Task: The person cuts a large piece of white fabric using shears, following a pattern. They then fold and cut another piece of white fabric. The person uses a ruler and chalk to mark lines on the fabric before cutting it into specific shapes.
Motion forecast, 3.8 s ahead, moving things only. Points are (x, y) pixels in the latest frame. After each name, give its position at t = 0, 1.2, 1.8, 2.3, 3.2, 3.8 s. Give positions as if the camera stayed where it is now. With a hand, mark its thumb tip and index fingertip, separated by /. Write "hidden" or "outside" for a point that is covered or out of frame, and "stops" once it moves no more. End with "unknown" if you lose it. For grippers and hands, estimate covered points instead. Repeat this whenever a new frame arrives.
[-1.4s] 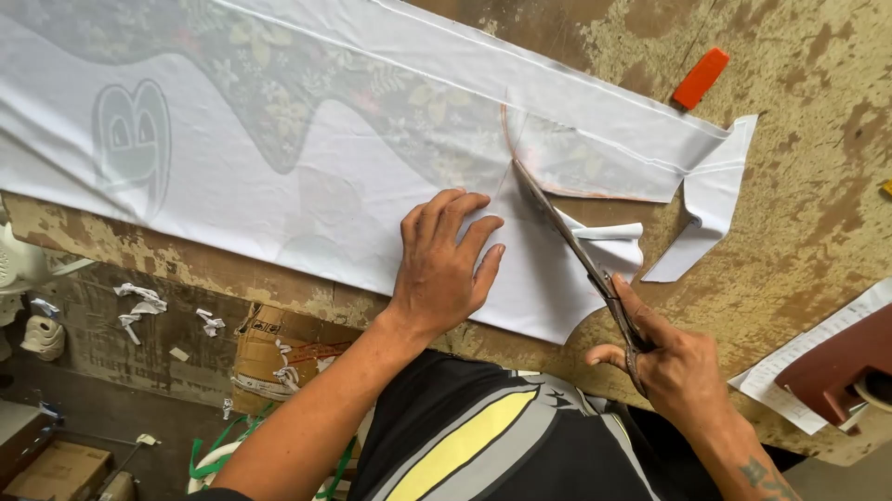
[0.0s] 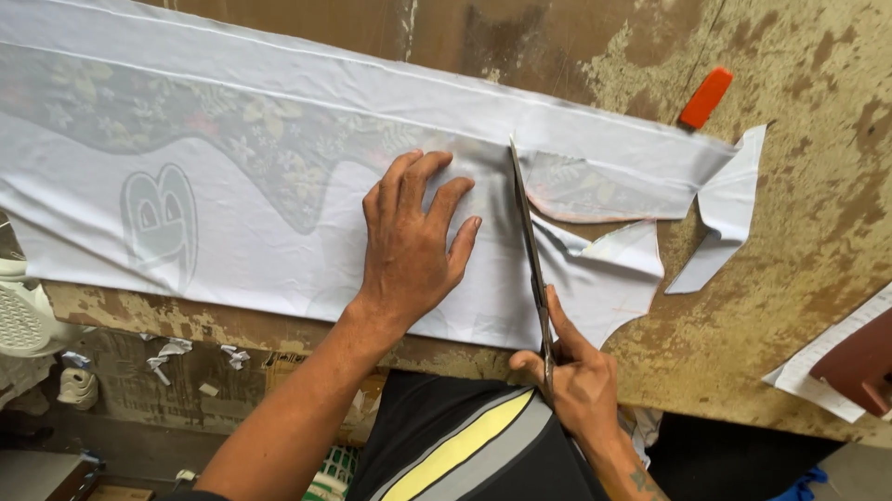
large metal shears: (537, 278) (713, 209) (709, 204) (712, 195) (674, 158) (710, 163)
white fabric panel with floral print: (307, 188) (307, 188) (317, 209) (305, 228) (326, 219) (315, 210)
left hand: (473, 218)/(466, 186) (471, 137)/(488, 129) (475, 163)/(485, 163) (488, 182)/(482, 169) (522, 260)/(494, 227) (460, 162)/(444, 108)
right hand: (513, 363)/(551, 290) (802, 276)/(735, 209) (794, 278)/(718, 192) (797, 267)/(731, 181) (739, 228)/(677, 148) (807, 256)/(724, 151)

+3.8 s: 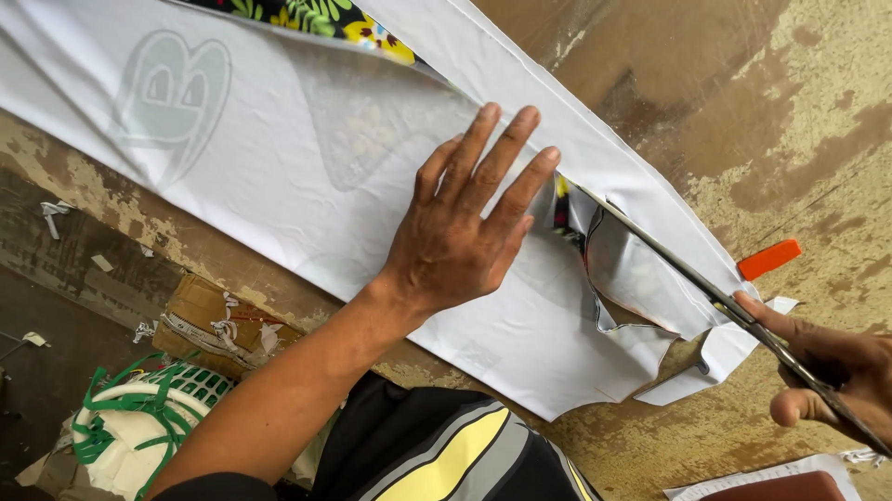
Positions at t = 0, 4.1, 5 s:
large metal shears: (725, 303) (574, 163) (566, 165)
white fabric panel with floral print: (348, 174) (281, 115) (300, 127)
left hand: (524, 203)/(552, 154) outside outside
right hand: (767, 424)/(743, 300) (575, 258)/(595, 153) (576, 258)/(586, 155)

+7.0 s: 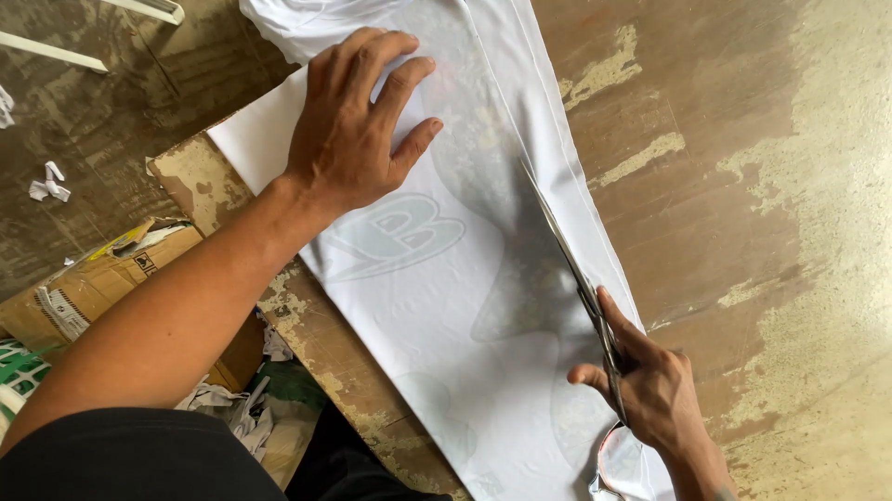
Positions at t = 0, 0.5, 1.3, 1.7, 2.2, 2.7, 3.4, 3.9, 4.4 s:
large metal shears: (587, 295) (570, 273) (560, 214) (549, 183) (537, 143) outside outside stops
white fabric panel with floral print: (460, 264) (460, 264) (460, 264) (460, 264) (460, 264) (460, 264) (460, 264) (460, 264) (463, 312)
white fabric offcut strip: hidden hidden (510, 301) (510, 301) (510, 301) (510, 301) (660, 416) outside outside
left hand: (439, 120)/(426, 71) (437, 125)/(421, 57) (433, 126)/(415, 58) (431, 118)/(413, 51) (431, 127)/(411, 60) (442, 111)/(428, 57) (636, 464)/(688, 443) outside outside
right hand: (575, 382)/(603, 299) (551, 354)/(584, 272) (537, 298)/(563, 224) (515, 256)/(549, 191) (505, 223)/(548, 166) outside outside outside unknown

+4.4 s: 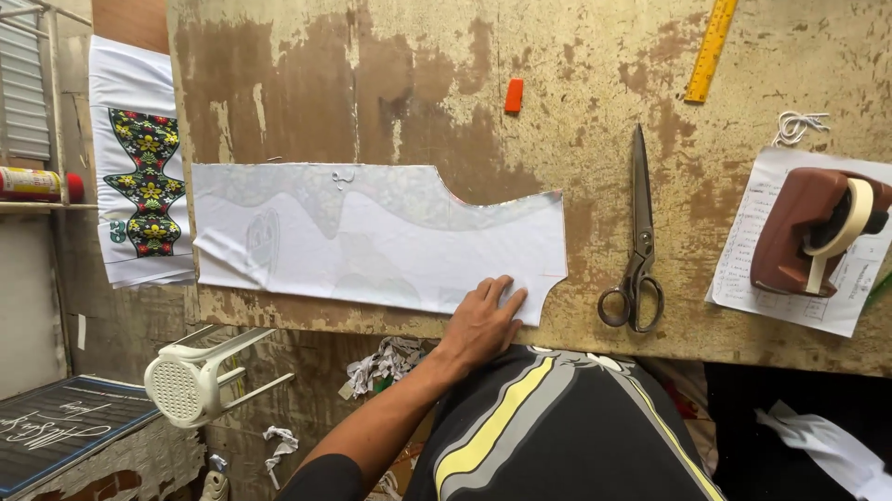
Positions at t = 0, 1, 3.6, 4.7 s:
plain white fabric: hidden hidden (719, 323) (521, 185)
left hand: (519, 322)/(522, 293) (468, 211)/(460, 212) (564, 348)/(583, 328) (394, 164)/(397, 160)

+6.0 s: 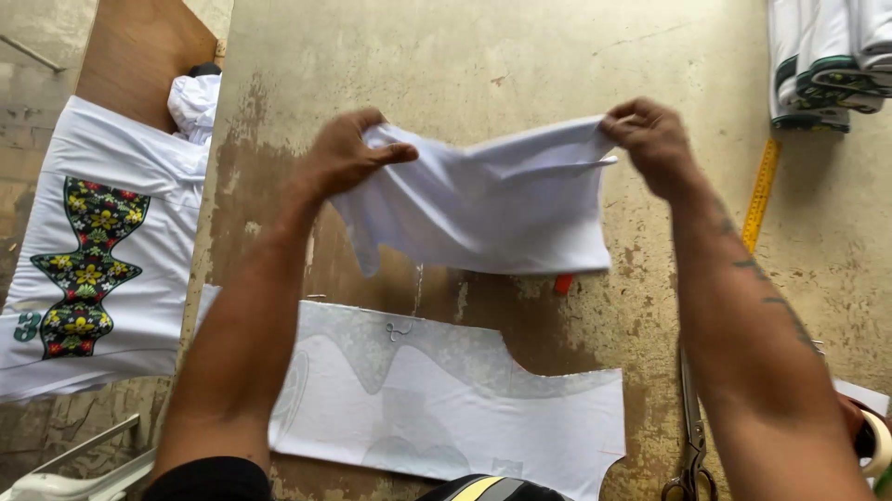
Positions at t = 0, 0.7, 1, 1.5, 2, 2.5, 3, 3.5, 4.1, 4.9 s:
large metal shears: (691, 438) (691, 438) (691, 438) (691, 438) (691, 438) (691, 438) (691, 438) (691, 438) (691, 438) (663, 428)
plain white fabric: (481, 202) (559, 113) (496, 161) (482, 146) (498, 153) (477, 225) (489, 141) (496, 171) (485, 197) (485, 197)
left hand: (415, 151)/(397, 149) (406, 7)/outside (513, 94)/(526, 91) (358, 49)/(379, 34) (369, 252)/(362, 189) (381, 210)/(375, 165) (334, 72)/(326, 64) (391, 244)/(393, 231) (410, 268)/(396, 241) (442, 253)/(416, 207)
right hand: (597, 121)/(604, 112) (759, 130)/(758, 142) (563, 168)/(651, 84) (628, 145)/(624, 135) (624, 221)/(672, 167) (596, 202)/(609, 179) (680, 92)/(703, 80) (657, 251)/(659, 223) (671, 317)/(695, 292) (635, 477)/(679, 435)

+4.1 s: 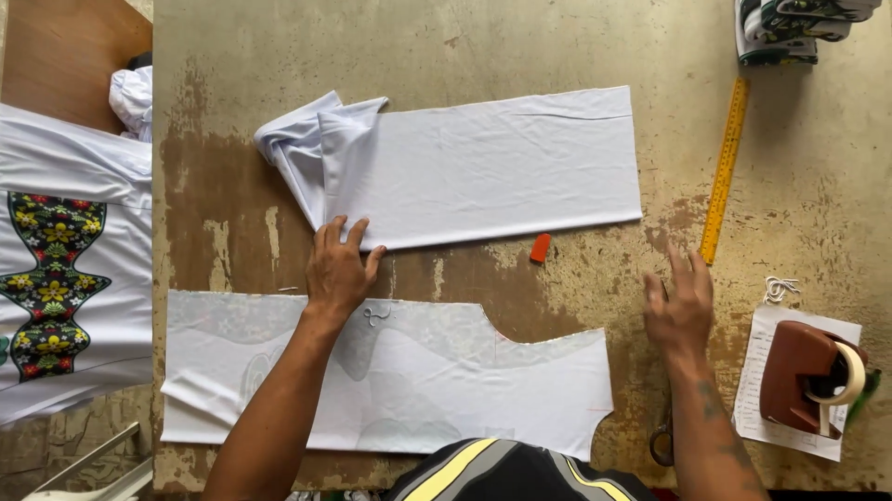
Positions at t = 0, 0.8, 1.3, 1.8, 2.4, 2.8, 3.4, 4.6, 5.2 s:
large metal shears: (663, 438) (648, 381) (464, 353) (453, 300) (451, 258) (446, 232) (438, 176) (757, 395) (755, 379)
white fabric rectangle: hidden hidden hidden hidden hidden hidden (520, 161) (545, 203) (540, 192)
orange tailor's chalk: (539, 248) (539, 248) (539, 248) (539, 248) (539, 248) (539, 248) (539, 248) (539, 248) (637, 248)
left hand: (382, 249)/(364, 223) (414, 231)/(381, 184) (411, 240)/(379, 193) (412, 233)/(372, 185) (417, 237)/(371, 187) (415, 233)/(367, 183) (414, 234)/(368, 183) (489, 271)/(470, 250) (534, 266)/(514, 228)
right hand: (650, 272)/(672, 244) (623, 433)/(663, 387) (450, 385)/(472, 347) (441, 335)/(462, 308) (440, 291)/(461, 271) (436, 263)/(460, 246) (425, 208)/(455, 191) (702, 415)/(727, 372) (606, 311)/(629, 262)

